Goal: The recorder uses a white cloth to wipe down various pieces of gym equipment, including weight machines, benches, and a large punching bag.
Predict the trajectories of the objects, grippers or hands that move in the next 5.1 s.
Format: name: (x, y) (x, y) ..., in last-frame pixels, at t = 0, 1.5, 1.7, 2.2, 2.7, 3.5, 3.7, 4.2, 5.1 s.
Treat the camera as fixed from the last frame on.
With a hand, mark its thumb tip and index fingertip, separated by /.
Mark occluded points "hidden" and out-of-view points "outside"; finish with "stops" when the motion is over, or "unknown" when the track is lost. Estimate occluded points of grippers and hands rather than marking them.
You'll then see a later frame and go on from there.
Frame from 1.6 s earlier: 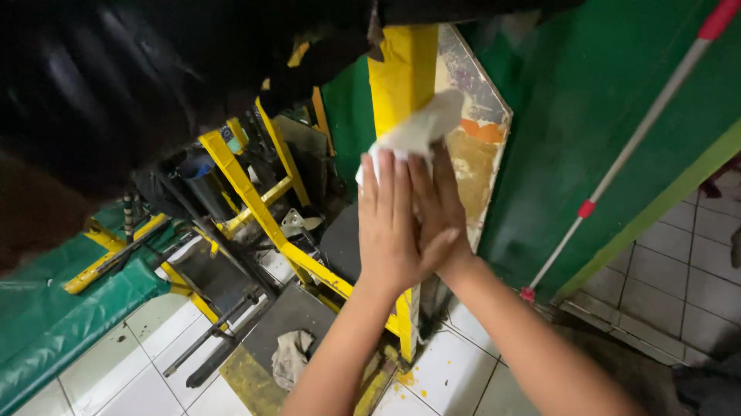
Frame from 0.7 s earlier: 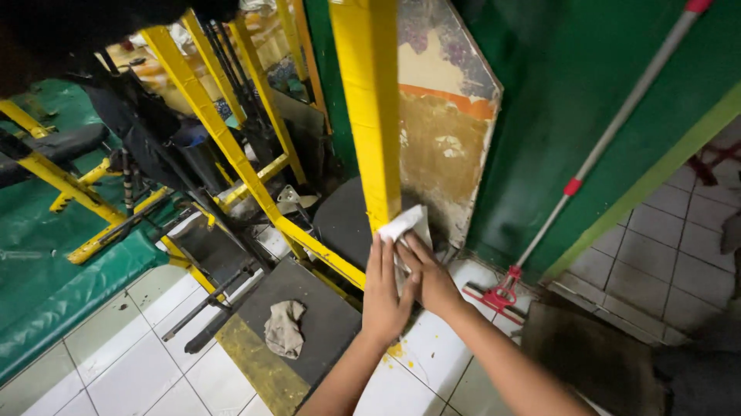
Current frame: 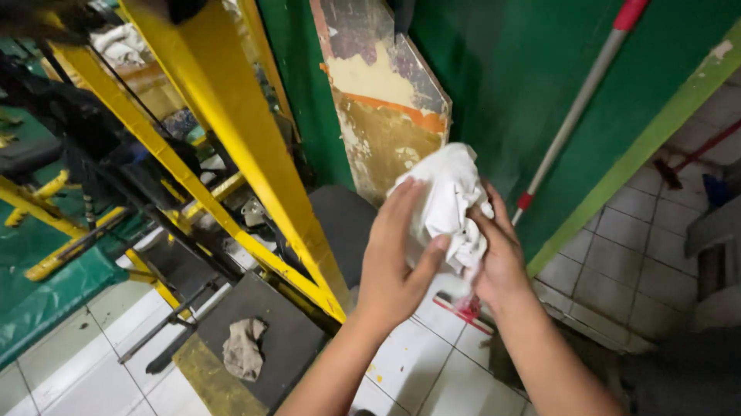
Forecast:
white cloth: (449, 202) outside outside outside outside outside outside outside outside
left hand: (442, 239)/(413, 185) outside outside outside outside outside outside outside outside
right hand: (473, 209)/(473, 180) outside outside outside outside outside outside outside outside

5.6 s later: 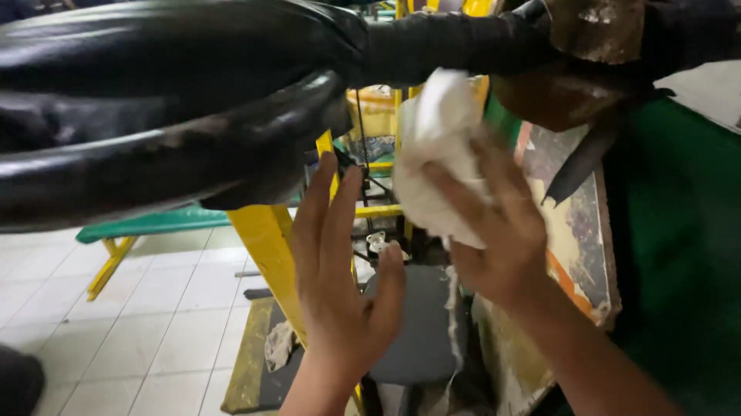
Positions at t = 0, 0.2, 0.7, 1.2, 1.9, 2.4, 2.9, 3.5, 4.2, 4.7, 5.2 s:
white cloth: (443, 156) (515, 89) (652, 149) outside outside outside outside outside (379, 405) (329, 373) (316, 307)
left hand: (387, 249)/(352, 179) (416, 274)/(391, 204) (609, 262)/(638, 192) outside outside outside outside outside outside/(357, 394) outside/(289, 383) outside/(306, 360)
right hand: (456, 209)/(432, 167) (467, 137)/(502, 75) (666, 195)/(673, 146) outside outside outside outside (670, 168)/(680, 124) (392, 412)/(393, 351) (315, 408)/(321, 375) (335, 403)/(329, 363)

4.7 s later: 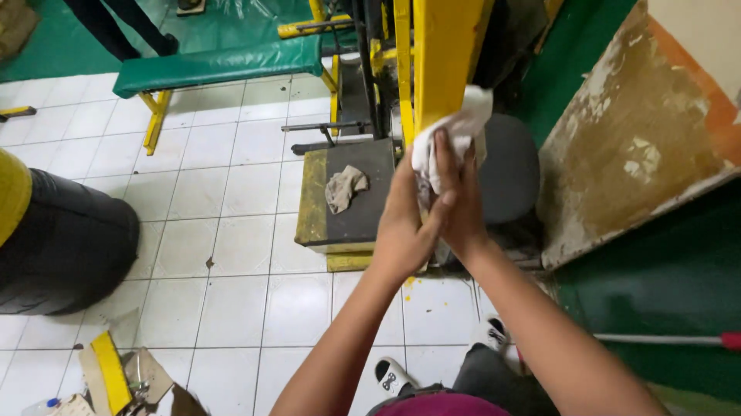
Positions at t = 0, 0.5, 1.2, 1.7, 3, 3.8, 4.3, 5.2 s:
white cloth: (452, 136) (456, 52) (477, 26) (476, 185) (171, 319) outside outside outside
left hand: (449, 194)/(410, 142) (484, 162)/(468, 83) (538, 146)/(512, 59) (514, 261)/(462, 200) (146, 371)/(179, 320) outside outside outside
right hand: (421, 179)/(442, 138) (439, 179)/(443, 136) (451, 185)/(452, 152) (473, 233)/(470, 197) (199, 349)/(199, 276) outside outside outside

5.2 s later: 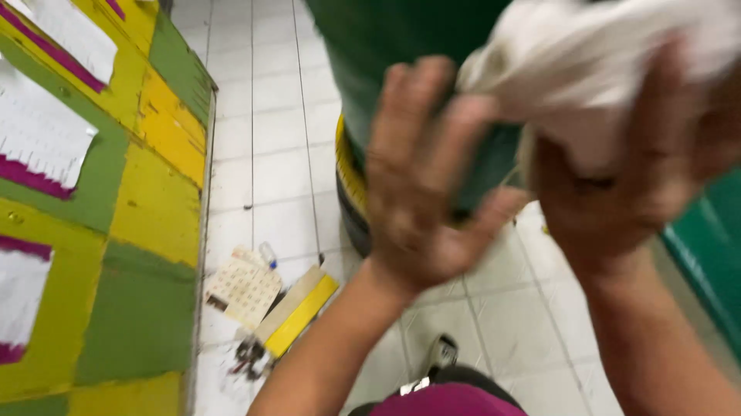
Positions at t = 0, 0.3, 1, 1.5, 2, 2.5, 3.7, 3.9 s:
white cloth: (596, 75) (566, 52) (545, 70) outside outside (661, 72) (723, 24) outside
left hand: (506, 175)/(440, 98) (570, 160)/(535, 77) (548, 143)/(528, 85) outside outside (681, 128)/(657, 85) outside/(727, 31) outside
right hand: (494, 167)/(511, 122) (533, 105)/(557, 51) (531, 101)/(537, 67) outside outside (656, 105)/(653, 84) (704, 60)/(698, 38) outside

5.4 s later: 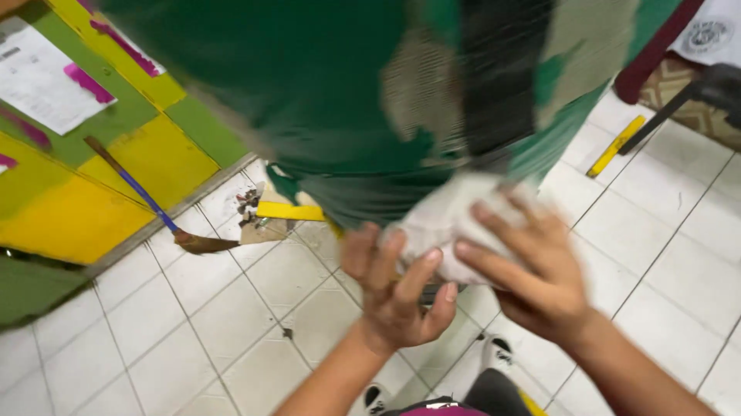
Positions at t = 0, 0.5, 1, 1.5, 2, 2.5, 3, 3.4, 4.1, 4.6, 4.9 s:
white cloth: (463, 229) (480, 191) (530, 5) (487, 184) outside outside outside outside outside outside outside
left hand: (448, 285)/(434, 255) (476, 244)/(460, 211) (552, 100)/(525, 23) (470, 215)/(469, 187) outside outside outside outside outside outside outside
right hand: (486, 264)/(463, 245) (483, 218)/(472, 204) (546, 75)/(540, 25) (511, 193)/(479, 192) outside outside outside outside outside outside outside

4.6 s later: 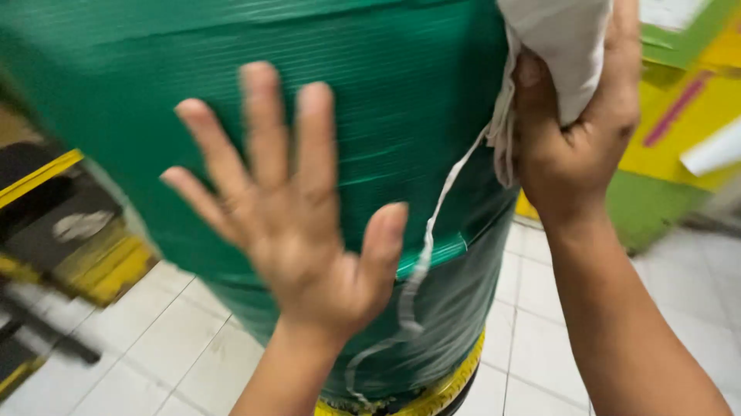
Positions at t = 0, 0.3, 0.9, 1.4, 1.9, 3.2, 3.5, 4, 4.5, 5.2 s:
white cloth: (556, 58) (500, 64) (631, 53) (595, 55) outside outside outside outside outside outside
left hand: (388, 191)/(292, 91) (453, 173)/(381, 83) (474, 158)/(424, 90) (485, 117)/(464, 36) outside outside outside outside outside outside
right hand: (529, 81)/(582, 15) (520, 106)/(552, 23) (593, 92)/(656, 10) (589, 126)/(628, 41) (618, 7)/outside outside outside outside outside outside

